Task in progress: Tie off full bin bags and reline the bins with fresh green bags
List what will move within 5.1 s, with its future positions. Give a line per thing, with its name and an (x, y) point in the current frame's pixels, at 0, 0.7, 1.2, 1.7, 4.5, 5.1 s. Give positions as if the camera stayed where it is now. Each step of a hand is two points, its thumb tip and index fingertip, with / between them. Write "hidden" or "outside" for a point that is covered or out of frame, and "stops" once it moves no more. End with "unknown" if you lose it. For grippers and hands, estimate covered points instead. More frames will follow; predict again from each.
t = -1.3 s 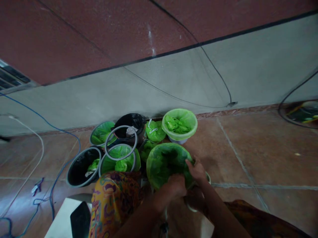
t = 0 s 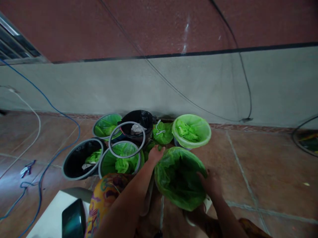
left hand: (163, 147)/(158, 146) (170, 156)/(168, 154) (171, 157)/(163, 148) (165, 160)/(163, 156) (161, 181)/(160, 181) (156, 169)/(155, 164)
right hand: (200, 171)/(206, 170) (189, 158)/(187, 153) (184, 148)/(183, 148) (188, 155)/(186, 155) (165, 186)/(165, 192) (175, 201)/(172, 194)

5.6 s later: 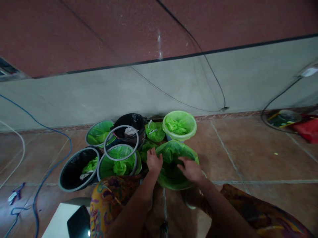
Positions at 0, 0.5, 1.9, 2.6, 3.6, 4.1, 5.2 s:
grey plastic bin ring: (121, 143) (121, 143) (121, 143) hidden (177, 161) (176, 165) (174, 164)
left hand: (160, 155)/(154, 148) (168, 151)/(172, 148) (170, 148)/(170, 144) unknown
right hand: (180, 167)/(179, 161) (189, 157)/(188, 155) (197, 153)/(197, 154) (190, 150)/(192, 146) unknown

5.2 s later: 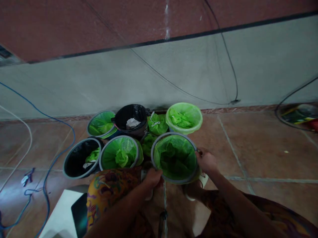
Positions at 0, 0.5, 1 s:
grey plastic bin ring: (175, 157) (171, 148) (177, 152)
left hand: (162, 171)/(163, 179) (159, 162)/(161, 168) (162, 166)/(165, 172)
right hand: (198, 151)/(197, 149) (199, 151)/(195, 150) (200, 155)/(198, 156)

